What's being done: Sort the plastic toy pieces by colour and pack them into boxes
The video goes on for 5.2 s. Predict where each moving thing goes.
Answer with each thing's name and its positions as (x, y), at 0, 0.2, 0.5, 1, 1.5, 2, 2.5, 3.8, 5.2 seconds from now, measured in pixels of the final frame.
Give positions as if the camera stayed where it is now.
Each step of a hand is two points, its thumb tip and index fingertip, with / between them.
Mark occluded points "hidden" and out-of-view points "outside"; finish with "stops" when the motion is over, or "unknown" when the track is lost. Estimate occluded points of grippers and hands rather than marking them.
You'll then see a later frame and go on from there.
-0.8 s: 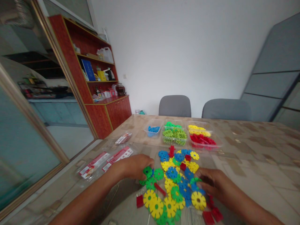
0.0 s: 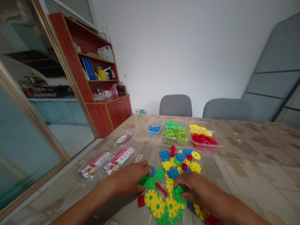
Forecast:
green snowflake discs: (146, 181) (146, 181) (148, 181) (146, 175) (149, 184) (147, 187) (147, 183) (148, 185) (174, 125)
green snowflake discs: (179, 193) (181, 195) (188, 203) (181, 213) (178, 212) (178, 212) (192, 212) (186, 188) (178, 126)
left hand: (141, 193)/(150, 179) (140, 191)/(149, 180) (145, 191)/(152, 178) (143, 186)/(152, 177) (144, 193)/(156, 186) (144, 202)/(155, 188) (141, 192)/(155, 183) (143, 198)/(156, 183) (165, 139)/(167, 138)
right hand: (186, 199)/(178, 193) (191, 206)/(178, 191) (197, 210)/(187, 201) (191, 221)/(174, 213) outside/(168, 204) outside/(173, 212) (205, 220)/(181, 199) (187, 188)/(186, 193) (195, 142)/(194, 144)

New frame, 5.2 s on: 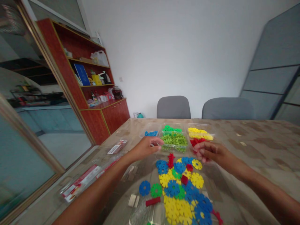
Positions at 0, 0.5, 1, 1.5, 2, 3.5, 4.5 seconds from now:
bunch of red plastic pieces: (171, 161) (171, 161) (171, 161) (171, 161) (171, 161) (172, 170) (167, 194)
red plastic block: hidden hidden hidden hidden hidden (184, 187) (205, 200)
left hand: (161, 148)/(164, 146) (154, 207)/(161, 191) outside outside (144, 208)/(151, 210) (180, 186)/(181, 164) (171, 207)/(177, 192)
right hand: (195, 150)/(194, 151) (199, 205)/(192, 208) outside outside outside (187, 176)/(182, 165) (210, 207)/(204, 201)

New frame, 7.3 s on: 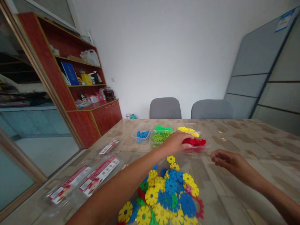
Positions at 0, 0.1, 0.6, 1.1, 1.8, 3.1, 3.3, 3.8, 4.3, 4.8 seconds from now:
yellow snowflake disc: hidden hidden hidden (152, 197) (152, 198) (163, 181) (164, 181) (163, 181) hidden hidden
blue snowflake discs: hidden hidden hidden hidden hidden (188, 205) (189, 206) (183, 197) (182, 198) (178, 195)
left hand: (190, 147)/(194, 140) (191, 142)/(195, 135) (167, 163)/(172, 160) (139, 199)/(145, 191) (152, 215)/(157, 193) (164, 191)/(168, 181) (166, 189)/(170, 184) (165, 188)/(170, 182) (170, 203)/(172, 188) (176, 200)/(173, 190)
right hand: (211, 158)/(212, 162) (212, 160)/(213, 163) (218, 213)/(204, 201) (198, 216)/(188, 206) (181, 194)/(178, 185) (197, 214)/(187, 198) (198, 210)/(191, 200) (183, 200)/(187, 195) (182, 197)/(184, 198) (178, 197)/(181, 193)

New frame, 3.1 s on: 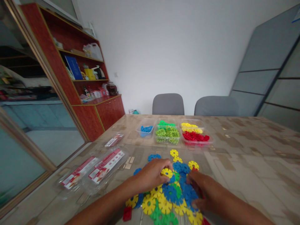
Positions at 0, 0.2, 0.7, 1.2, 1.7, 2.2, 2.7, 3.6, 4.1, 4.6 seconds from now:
blue snowflake discs: (191, 196) (191, 196) (186, 188) (186, 189) (181, 186) (158, 138) (147, 127) stops
yellow snowflake discs: hidden hidden hidden hidden hidden hidden hidden hidden (192, 211) (184, 197)
left hand: (168, 182)/(172, 173) (170, 180)/(174, 175) (168, 179)/(173, 174) (174, 193)/(176, 180) (180, 190)/(176, 181) (159, 137)/(156, 137) (151, 138)/(151, 137) (158, 209)/(165, 187) (147, 206)/(156, 195) (140, 218)/(157, 202)
right hand: (199, 204)/(190, 189) (200, 201)/(194, 191) (187, 191)/(190, 187) (185, 188)/(188, 189) (182, 187)/(185, 185) (183, 175)/(186, 177) (193, 166)/(192, 170) (193, 216)/(186, 196) (201, 216)/(195, 205) (196, 203)/(188, 195)

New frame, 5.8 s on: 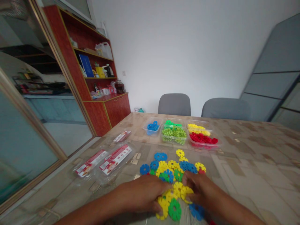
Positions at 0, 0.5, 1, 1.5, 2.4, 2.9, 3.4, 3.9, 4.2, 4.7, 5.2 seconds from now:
yellow snowflake discs: (186, 194) (185, 192) (182, 193) (180, 191) (182, 187) (199, 121) (198, 128) stops
blue snowflake discs: hidden hidden hidden hidden hidden hidden (162, 157) (162, 157) (162, 157) (148, 171) (162, 168)
blue snowflake discs: hidden hidden hidden hidden hidden (187, 167) (187, 167) (187, 167) (185, 167) (189, 180) (189, 181)
left hand: (161, 218)/(170, 203) (158, 211)/(166, 204) (155, 204)/(160, 195) (160, 204)/(164, 197) (167, 183)/(171, 175) (167, 177)/(173, 165) (152, 168)/(157, 158) (162, 182)/(168, 175) (163, 168)/(167, 153) (152, 169)/(158, 167) (162, 173)/(166, 167)
right hand: (192, 198)/(189, 191) (188, 193)/(187, 192) (188, 195)/(187, 195) (182, 192)/(183, 191) (182, 189)/(182, 184) (199, 118)/(199, 122) (205, 148)/(205, 149) (199, 178)/(193, 179) (187, 170)/(179, 163) (194, 183)/(186, 175) (197, 185)/(191, 180)

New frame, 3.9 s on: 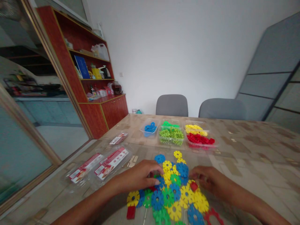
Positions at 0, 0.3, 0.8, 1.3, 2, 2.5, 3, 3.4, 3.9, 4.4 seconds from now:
blue snowflake discs: (160, 159) (160, 159) (145, 175) (159, 171) (159, 174) (158, 174) (156, 192) (156, 203) (155, 204) (160, 208)
blue snowflake discs: (183, 171) (182, 170) (187, 182) (187, 183) (189, 181) (195, 191) (191, 199) (202, 224) outside outside
left hand: (159, 186)/(165, 178) (160, 170)/(164, 155) (150, 172)/(156, 170) (159, 176)/(164, 170) (158, 177)/(158, 171) (157, 181)/(159, 172) (152, 197)/(156, 190) (151, 219)/(160, 199) (152, 222)/(159, 198) (159, 216)/(160, 205)
right hand: (197, 180)/(191, 181) (184, 172)/(176, 165) (192, 185)/(184, 177) (195, 188)/(189, 182) (195, 181)/(194, 179) (198, 191)/(192, 195) (197, 204)/(188, 192) outside/(199, 221) outside/(197, 216) outside

